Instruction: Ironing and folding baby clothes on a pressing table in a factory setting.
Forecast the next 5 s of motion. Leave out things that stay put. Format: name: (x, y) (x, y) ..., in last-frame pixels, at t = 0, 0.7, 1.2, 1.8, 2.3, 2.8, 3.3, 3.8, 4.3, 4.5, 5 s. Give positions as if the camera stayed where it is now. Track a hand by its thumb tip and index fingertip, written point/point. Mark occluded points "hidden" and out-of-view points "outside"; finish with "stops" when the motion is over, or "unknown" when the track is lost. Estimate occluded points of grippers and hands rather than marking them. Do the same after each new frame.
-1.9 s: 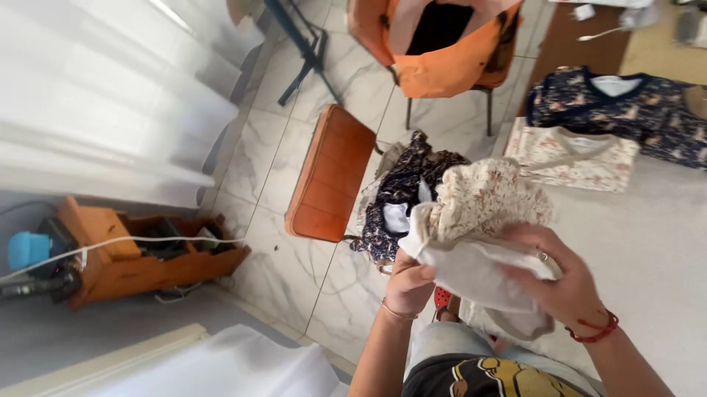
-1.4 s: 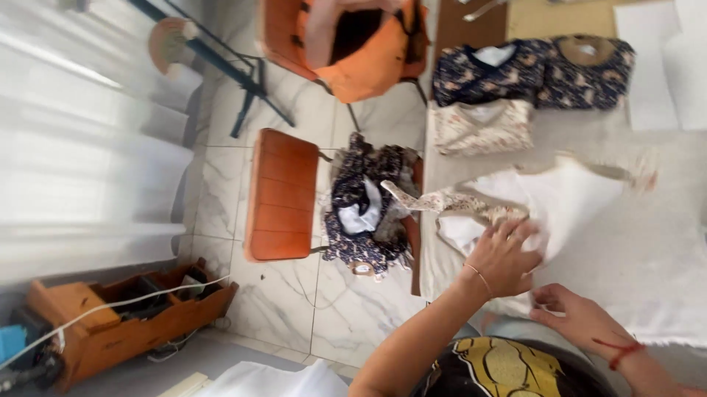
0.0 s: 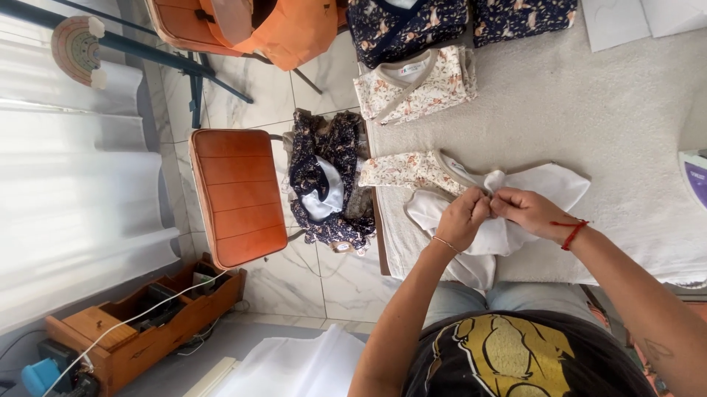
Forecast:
cream floral baby bodysuit: (492, 215) (475, 227) (455, 221) (518, 289) (494, 164) (497, 161) (513, 170) (509, 170) (513, 169) (516, 160) (506, 149)
purple and white iron: (696, 176) (696, 176) (696, 176) (696, 176) (696, 176) (696, 176) (696, 176) (696, 176) (572, 212) (543, 175) (492, 157)
left hand: (488, 200)/(484, 206) (471, 218)/(473, 218) (396, 206)/(389, 185) (384, 279)/(382, 277) (429, 159)/(437, 161) (505, 234)/(503, 224) (516, 260)/(527, 257) (487, 227)/(505, 228) (531, 124)/(521, 93) (520, 97)/(540, 90) (438, 154)/(442, 141)
right hand: (490, 202)/(492, 218) (482, 207)/(498, 224) (511, 181)/(505, 166) (635, 288)/(664, 285) (600, 143)/(604, 125) (554, 162)/(557, 153) (595, 181)/(624, 166) outside (563, 250)/(580, 242) (522, 234)/(529, 234) (488, 216)/(499, 223)

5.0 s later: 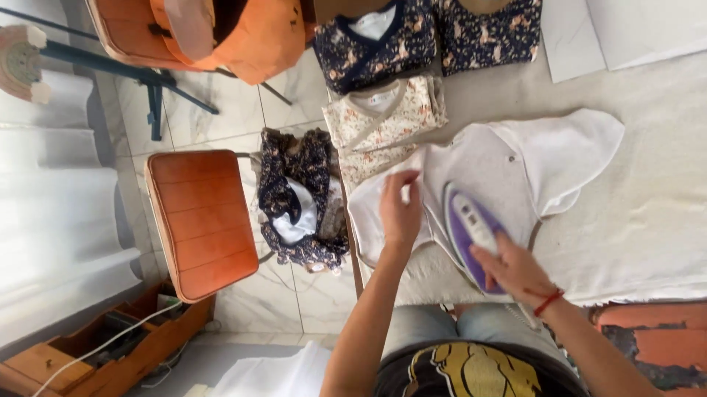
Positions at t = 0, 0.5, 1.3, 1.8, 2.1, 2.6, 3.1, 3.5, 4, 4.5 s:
cream floral baby bodysuit: (481, 182) (463, 196) (471, 194) stops
purple and white iron: (477, 237) (460, 254) (405, 231) (464, 243) (473, 216) (466, 282) (453, 279) (458, 280) (493, 257) (469, 244)
left hand: (413, 185)/(417, 173) (405, 194)/(375, 168) (381, 179)/(377, 182) (404, 262)/(403, 264) (469, 290)/(478, 287) (470, 297)/(471, 302) (435, 301)/(434, 301) (414, 266)/(411, 264) (402, 262)/(384, 239) (375, 257)/(352, 245)
right hand: (465, 251)/(476, 255) (466, 240)/(480, 251) (420, 212)/(431, 216) (481, 235)/(495, 221) (484, 202)/(507, 202) (477, 285)/(496, 271) (445, 272)/(475, 274) (434, 267)/(463, 268) (469, 229)/(486, 244) (442, 222)/(463, 233)

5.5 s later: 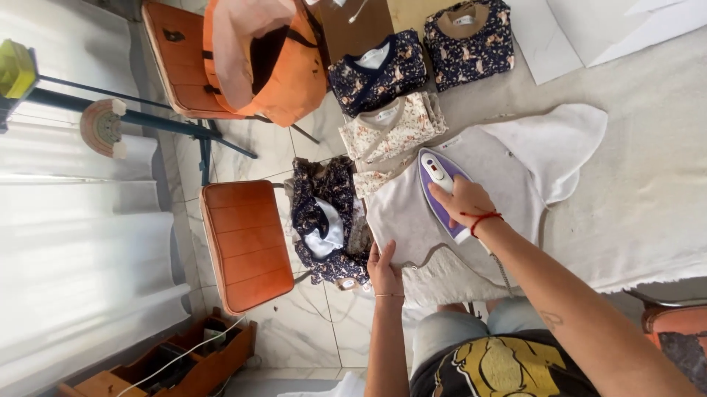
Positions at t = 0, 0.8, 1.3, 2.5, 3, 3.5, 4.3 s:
purple and white iron: (447, 193) (660, 217) (660, 199) (660, 199) (660, 199) (661, 203) (473, 188)
left hand: (393, 240)/(386, 235) (517, 215)/(496, 179) (492, 239)/(490, 230) (453, 239)/(451, 238) (479, 229)/(476, 217) (527, 224)/(527, 188) (439, 246)/(435, 246)
right hand: (424, 188)/(450, 203) (661, 215)/(665, 227) unknown

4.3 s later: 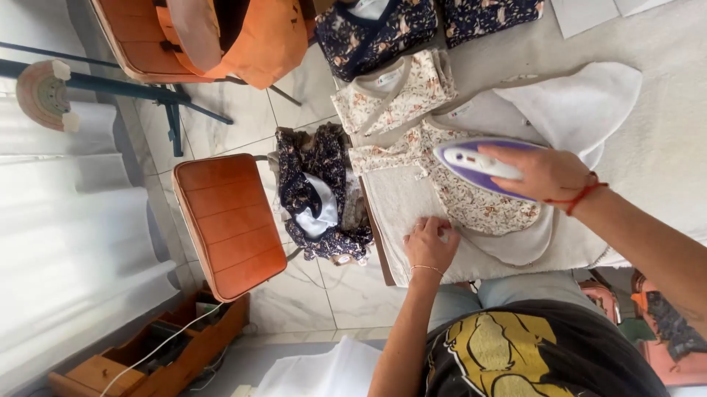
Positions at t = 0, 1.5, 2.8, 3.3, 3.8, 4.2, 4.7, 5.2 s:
purple and white iron: (494, 168) (460, 172) (484, 196) (484, 194) (392, 206) (396, 181) (392, 188) (394, 191)
left hand: (453, 231)/(447, 230) (451, 235)/(444, 234) (366, 168)/(356, 191) (391, 183)/(391, 149) (356, 261)/(342, 248) (337, 273)/(336, 262) (332, 271)/(333, 264) (357, 262)/(356, 254)
right hand: (495, 183)/(481, 153) (451, 183)/(455, 149) (478, 208)/(485, 172) (476, 208)/(484, 173) (370, 214)/(379, 173) (371, 183)/(389, 158) (368, 194)/(387, 161) (373, 210)/(372, 167)

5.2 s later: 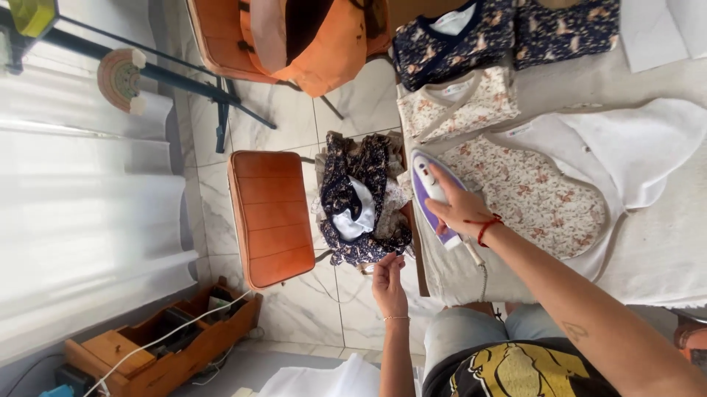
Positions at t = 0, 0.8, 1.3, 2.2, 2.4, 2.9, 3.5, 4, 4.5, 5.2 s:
purple and white iron: (440, 198) outside outside stops
left hand: (394, 263)/(394, 255) (695, 164)/(690, 157) (582, 215)/(573, 210) (525, 199)/(506, 191) (593, 179)/(579, 177) (551, 172)/(566, 163) (586, 157)/(579, 153) (586, 147)/(586, 145) (585, 145)/(586, 147) (593, 137)/(596, 126)
right hand: (427, 206)/(430, 167) outside outside (583, 236)/(589, 216) (570, 214)/(585, 170) (616, 153)/(604, 148) (596, 160)/(594, 153) (600, 154)/(604, 140) (598, 156)/(601, 142) (694, 129)/outside

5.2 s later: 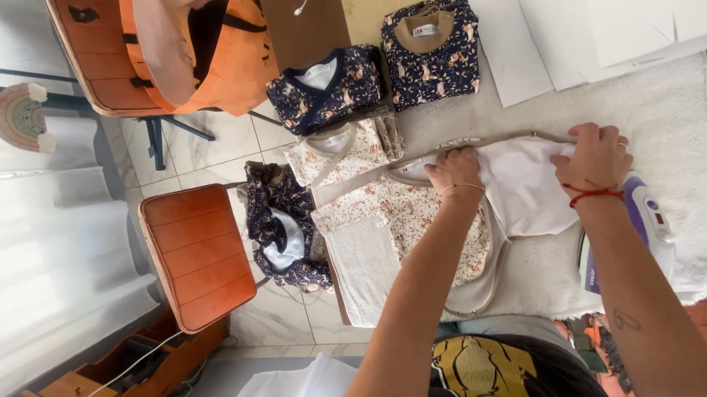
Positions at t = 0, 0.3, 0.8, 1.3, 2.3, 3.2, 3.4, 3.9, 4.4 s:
cream floral baby bodysuit: (442, 221) (441, 224) (433, 225) (426, 223) (431, 221) (433, 229) (421, 234) (435, 229) (438, 222)
left hand: (467, 178)/(471, 164) (457, 199)/(455, 196) (400, 254)/(389, 242) (381, 231)/(370, 228) (382, 229)/(379, 224) (378, 236)/(368, 230) (392, 280)/(390, 280) (438, 311)/(433, 306) (447, 299)/(435, 293)
right hand: (557, 161)/(574, 137) (507, 197)/(524, 193) (455, 221)/(454, 212) (388, 229)/(390, 228) (386, 216)/(389, 216) (387, 210)/(389, 201) (399, 248)/(403, 243) (464, 308)/(466, 303) (467, 292)/(466, 287)

